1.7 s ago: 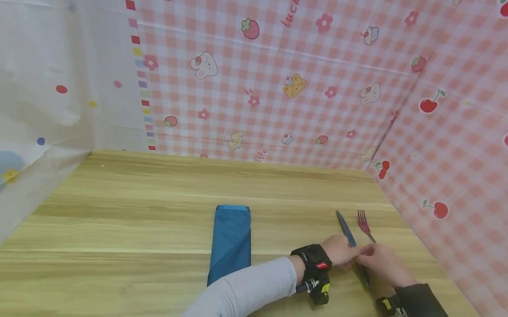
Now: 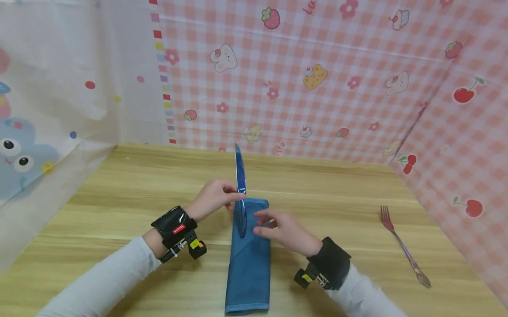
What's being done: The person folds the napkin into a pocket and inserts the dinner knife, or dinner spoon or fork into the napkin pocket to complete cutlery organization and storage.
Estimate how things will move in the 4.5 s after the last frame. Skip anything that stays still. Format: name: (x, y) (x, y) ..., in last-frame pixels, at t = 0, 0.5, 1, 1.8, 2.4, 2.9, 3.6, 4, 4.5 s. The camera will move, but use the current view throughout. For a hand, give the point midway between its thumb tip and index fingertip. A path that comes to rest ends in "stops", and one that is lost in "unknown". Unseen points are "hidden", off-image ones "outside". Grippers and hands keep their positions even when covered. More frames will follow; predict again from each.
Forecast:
blue dinner knife: (241, 191) (241, 225) (242, 243) (242, 238) stops
purple metallic fork: (403, 246) (403, 246) (403, 246) (403, 246) (403, 246) (397, 244) (341, 190) (272, 190) (256, 195)
left hand: (243, 197) (240, 221) (241, 244) (242, 238) (346, 225) (374, 247) (340, 186) (277, 182) (259, 187)
right hand: (251, 221) (257, 249) (257, 249) (257, 247) (388, 226) (391, 242) (333, 196) (269, 196) (253, 201)

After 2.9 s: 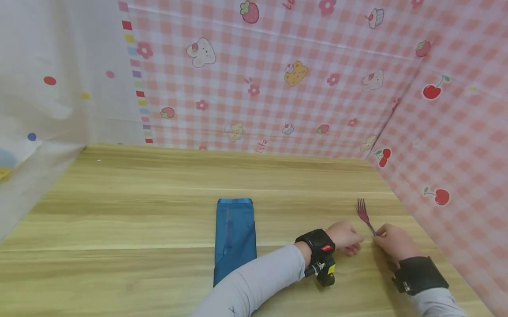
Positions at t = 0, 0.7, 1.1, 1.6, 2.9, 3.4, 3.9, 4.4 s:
purple metallic fork: (376, 236) (324, 188) (256, 191) (240, 196) (240, 224) (240, 234) (238, 236) (237, 238)
left hand: (355, 239) (322, 182) (260, 181) (242, 186) (239, 216) (239, 235) (240, 205) (241, 206)
right hand: (370, 234) (315, 193) (253, 196) (236, 201) (238, 291) (236, 283) stops

